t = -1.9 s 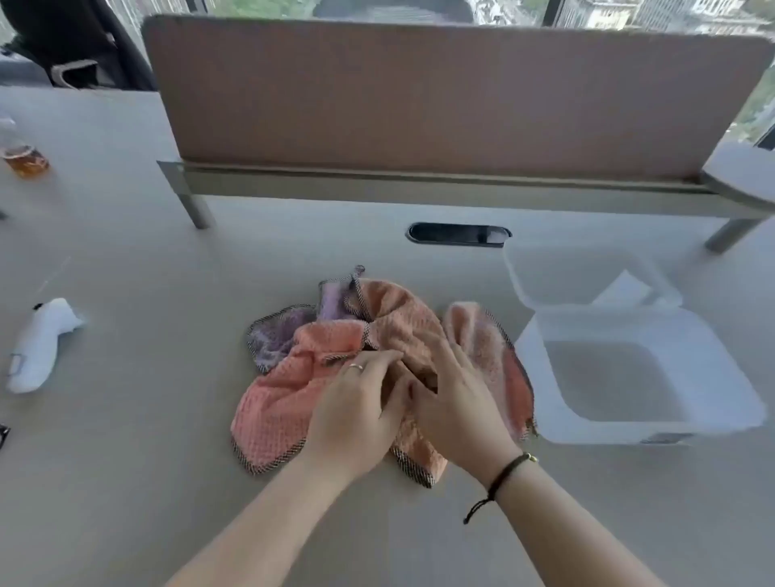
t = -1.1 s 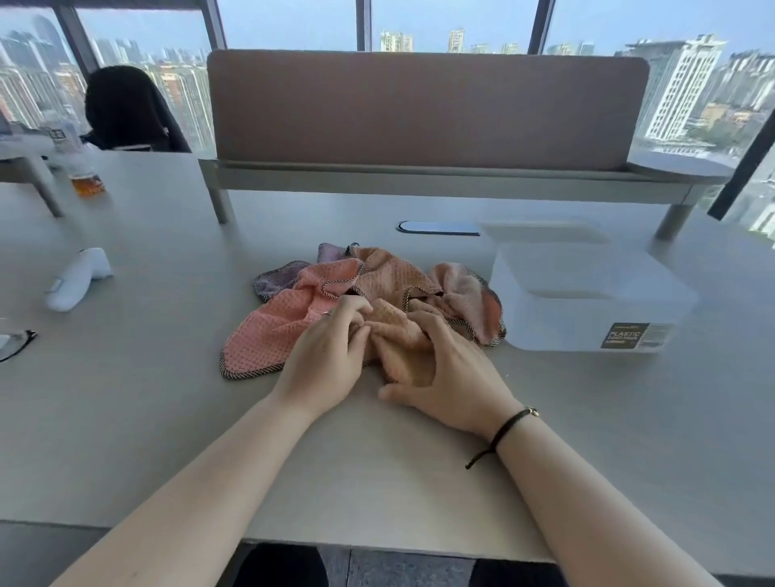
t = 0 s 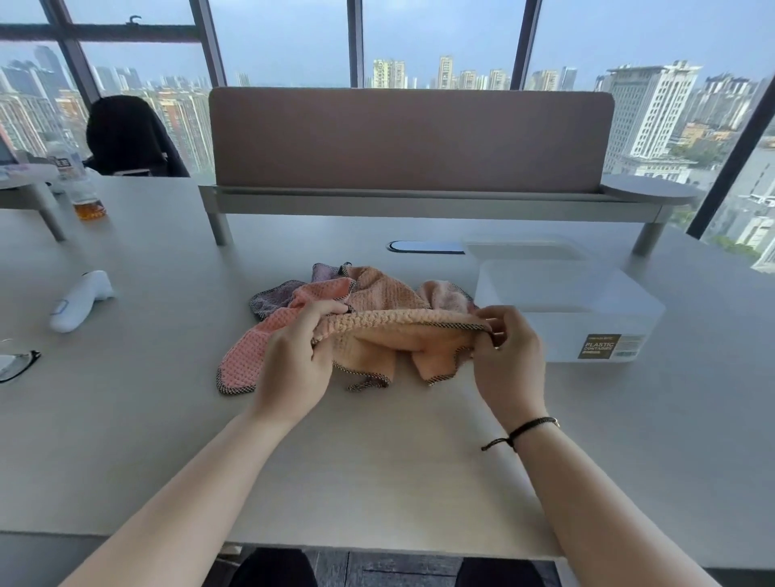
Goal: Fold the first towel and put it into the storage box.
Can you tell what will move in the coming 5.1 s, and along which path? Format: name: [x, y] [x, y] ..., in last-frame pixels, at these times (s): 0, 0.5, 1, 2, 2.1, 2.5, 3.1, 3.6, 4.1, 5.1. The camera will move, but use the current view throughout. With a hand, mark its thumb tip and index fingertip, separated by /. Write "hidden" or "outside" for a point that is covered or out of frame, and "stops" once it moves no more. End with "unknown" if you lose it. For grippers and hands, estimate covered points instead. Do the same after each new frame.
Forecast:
light orange towel: [400, 343] [389, 414] [383, 417] [382, 429] [382, 429] [381, 427] [396, 424] [392, 417] [415, 458] [396, 399]
left hand: [318, 340]/[342, 310] [319, 321]/[331, 311] [316, 357]/[332, 323] [295, 466]/[308, 445] [292, 466]/[309, 447] [301, 477]/[313, 435] [357, 424]/[363, 377] [369, 415]/[362, 356] [398, 402]/[386, 374] [376, 366]/[380, 355]
right hand: [485, 335]/[476, 319] [468, 289]/[465, 307] [431, 316]/[428, 311] [490, 454]/[470, 444] [487, 456]/[468, 446] [477, 471]/[462, 453] [351, 433]/[351, 385] [422, 419]/[434, 369] [488, 479]/[470, 474] [403, 360]/[438, 389]

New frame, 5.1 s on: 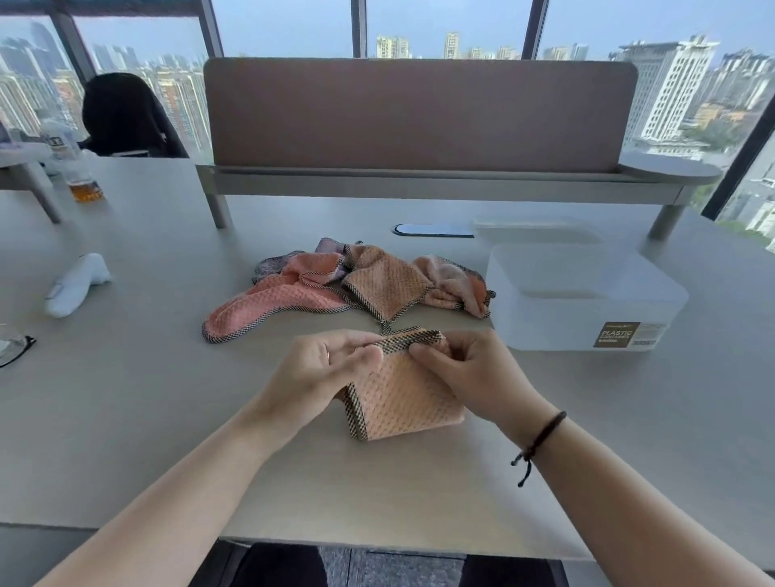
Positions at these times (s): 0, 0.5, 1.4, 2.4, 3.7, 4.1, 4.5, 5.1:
light orange towel: [403, 390] [398, 372] [392, 374] [410, 354] [413, 363] [416, 384] [448, 356] [550, 247]
left hand: [383, 355]/[386, 343] [383, 346]/[364, 325] [390, 411]/[399, 368] [388, 336]/[387, 323] [369, 368]/[390, 358] [403, 347]/[406, 349] [455, 336]/[422, 286] [496, 232]/[469, 213]
right hand: [410, 348]/[448, 379] [403, 332]/[425, 343] [395, 381]/[398, 334] [426, 341]/[433, 341] [420, 377]/[435, 359] [435, 382]/[445, 415] [451, 368]/[468, 343] [562, 254]/[545, 227]

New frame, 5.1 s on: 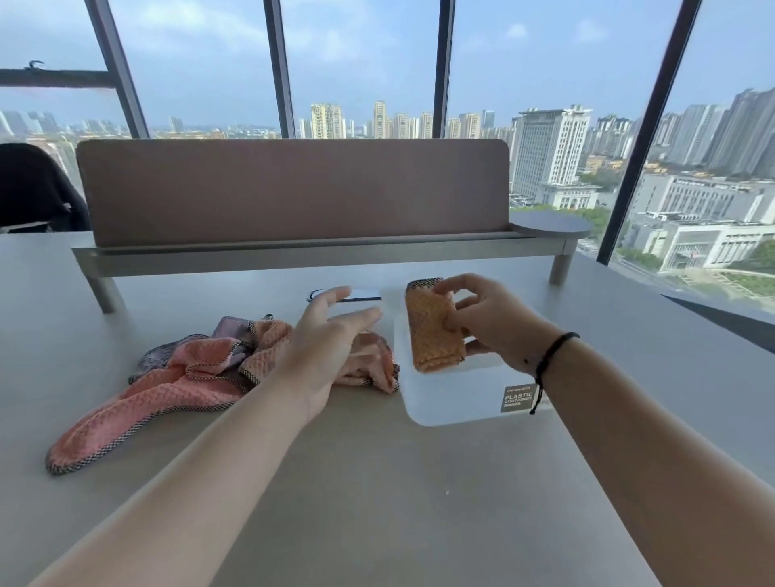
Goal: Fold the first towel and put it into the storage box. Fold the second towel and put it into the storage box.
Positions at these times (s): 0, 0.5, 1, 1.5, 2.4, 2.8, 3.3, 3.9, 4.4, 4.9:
light orange towel: [434, 324] [426, 364] [425, 371] stops
peach towel: [269, 346] [269, 346] [286, 351] [264, 380] [222, 476] [274, 534] [255, 541] outside outside [240, 579]
left hand: [381, 312]/[357, 291] [348, 375]/[342, 360] [307, 387]/[304, 375] [288, 428]/[297, 420] [66, 331]/[70, 342] [191, 434]/[187, 439] [155, 475]/[156, 463] outside [155, 532]/[170, 508] [182, 517]/[182, 523]
right hand: [451, 326]/[433, 300] [446, 364]/[443, 361] [393, 314]/[396, 311] [312, 425]/[308, 412] [356, 326]/[345, 336] [354, 407]/[368, 431] [356, 448]/[358, 438] outside [329, 537]/[334, 523] [273, 567]/[290, 473]

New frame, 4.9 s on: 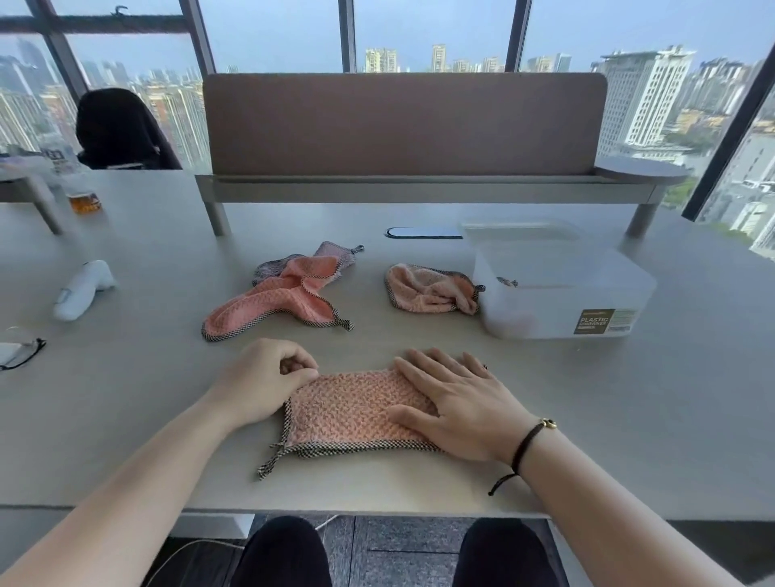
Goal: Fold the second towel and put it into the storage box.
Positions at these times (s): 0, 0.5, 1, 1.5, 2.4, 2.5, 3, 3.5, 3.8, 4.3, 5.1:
peach towel: [369, 411] [393, 400] [406, 406] [435, 430] [410, 412] [410, 403] [424, 379] [423, 386] [423, 376] [412, 366] [409, 367]
left hand: [314, 375]/[317, 377] [404, 390]/[387, 350] [395, 399]/[367, 340] [449, 403]/[426, 352] [418, 400]/[414, 359] [416, 401]/[413, 364] [418, 433]/[421, 372] [414, 408]/[366, 430] [405, 345]/[369, 368] [401, 324]/[377, 320] [420, 402]/[432, 350]
right hand: [393, 407]/[395, 354] [399, 405]/[406, 350] [433, 400]/[439, 349] [499, 425]/[494, 440] [447, 470]/[436, 465] [455, 441]/[443, 448] [473, 365]/[457, 389] [463, 396]/[456, 416] [437, 336]/[462, 362] [424, 324]/[439, 324] [407, 375]/[411, 323]

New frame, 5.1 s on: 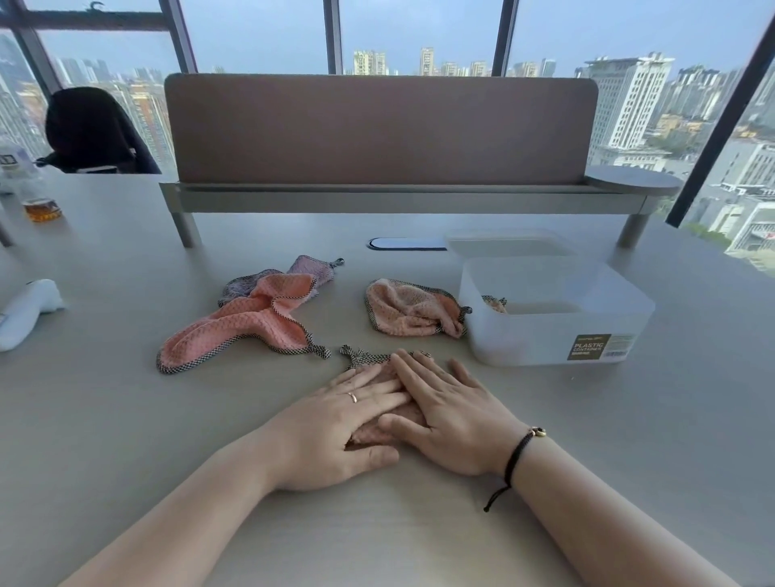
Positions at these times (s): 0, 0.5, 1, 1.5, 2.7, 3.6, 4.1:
peach towel: [387, 405] [394, 395] [393, 383] [395, 373] [402, 399] [509, 311] [548, 295]
left hand: [399, 448]/[413, 384] [366, 415]/[378, 394] [367, 409]/[378, 382] [373, 351]/[362, 366] [399, 372]/[366, 358] [528, 236]/[495, 243] [507, 269]/[500, 260]
right hand: [384, 416]/[391, 352] [390, 439]/[389, 357] [429, 394]/[425, 394] [414, 354]/[425, 344] [427, 415]/[429, 379] [525, 318]/[521, 287] [580, 293]/[549, 284]

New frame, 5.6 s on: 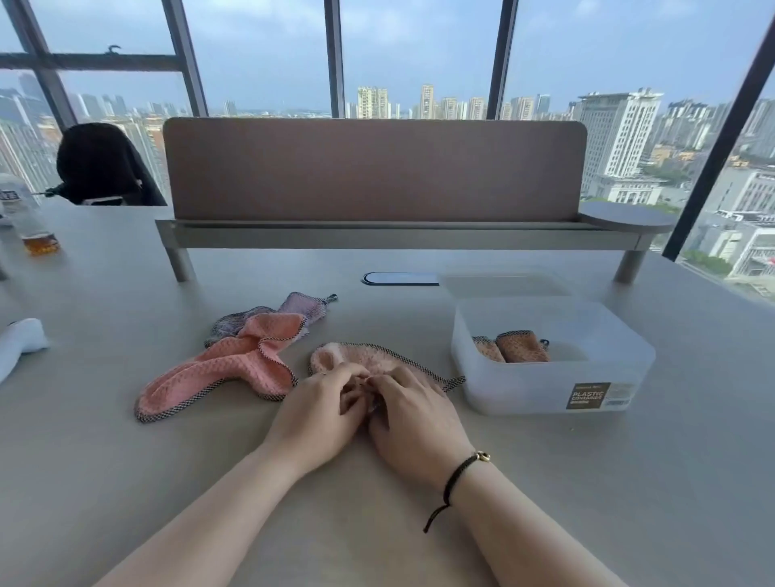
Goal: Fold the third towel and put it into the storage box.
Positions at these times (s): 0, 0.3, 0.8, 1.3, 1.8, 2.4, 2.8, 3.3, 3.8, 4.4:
pale pink towel: [369, 367] [360, 394] [365, 421] [359, 429] [366, 479] [281, 545] [333, 518] [333, 483] [315, 550] [310, 578]
left hand: [368, 398]/[372, 377] [325, 406]/[341, 397] [385, 469]/[367, 432] [331, 423]/[314, 406] [332, 421]/[338, 413] [184, 353]/[201, 341] [270, 401]/[265, 401] [266, 384]/[265, 379] [217, 558]/[220, 537] outside/[206, 574]
right hand: [375, 413]/[364, 384] [408, 412]/[404, 399] [395, 408]/[411, 444] [394, 456]/[394, 421] [395, 431]/[371, 378] [533, 327]/[508, 363] [425, 375]/[434, 404] [410, 374]/[414, 396] [461, 509]/[457, 507] [481, 555]/[462, 565]

